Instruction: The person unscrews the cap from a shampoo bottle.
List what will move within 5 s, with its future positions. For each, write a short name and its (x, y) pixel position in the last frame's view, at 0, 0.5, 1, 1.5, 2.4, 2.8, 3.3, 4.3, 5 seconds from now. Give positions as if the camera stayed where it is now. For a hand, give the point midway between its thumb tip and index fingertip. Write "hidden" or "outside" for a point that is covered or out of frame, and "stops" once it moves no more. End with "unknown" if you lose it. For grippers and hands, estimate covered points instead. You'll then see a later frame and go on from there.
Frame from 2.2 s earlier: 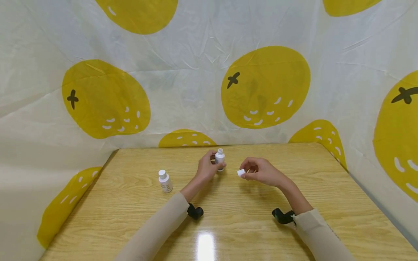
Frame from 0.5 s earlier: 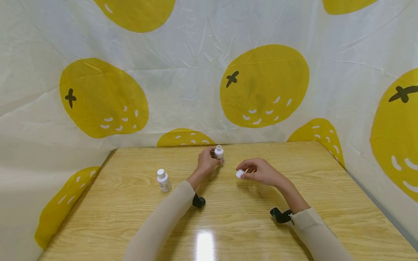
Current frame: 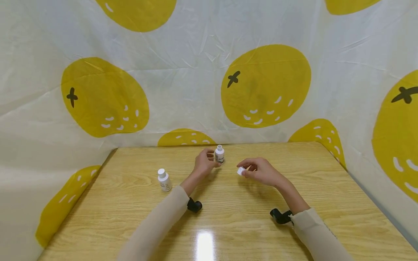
small white bottle cap: (241, 171) (241, 166) (237, 158) stops
small white bottle with blue-striped label: (165, 181) (165, 181) (165, 181) (165, 181) (165, 181) (165, 181) (164, 181) (170, 180) (193, 178)
small white bottle cap: (161, 172) (161, 172) (161, 172) (161, 172) (161, 172) (161, 172) (162, 172) (169, 170) (198, 170)
left hand: (221, 158) (219, 166) (214, 177) (196, 190) (164, 193) (163, 184) (168, 181) (175, 180) (200, 178)
right hand: (244, 171) (245, 165) (240, 159) (240, 157) (238, 160) (238, 159) (241, 160) (247, 166) (242, 176)

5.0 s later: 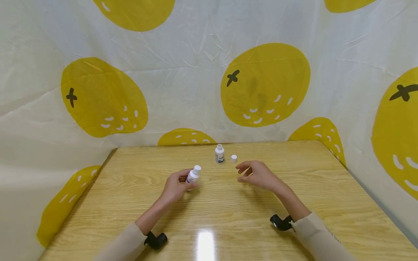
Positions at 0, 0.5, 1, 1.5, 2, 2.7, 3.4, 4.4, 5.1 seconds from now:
small white bottle with blue-striped label: (193, 177) (211, 179) (219, 183) (220, 185) stops
small white bottle cap: (197, 169) (217, 172) (225, 175) (228, 178) stops
left hand: (200, 177) (218, 180) (227, 185) (229, 187) (231, 189) stops
right hand: (241, 175) (236, 178) (231, 176) (230, 180) stops

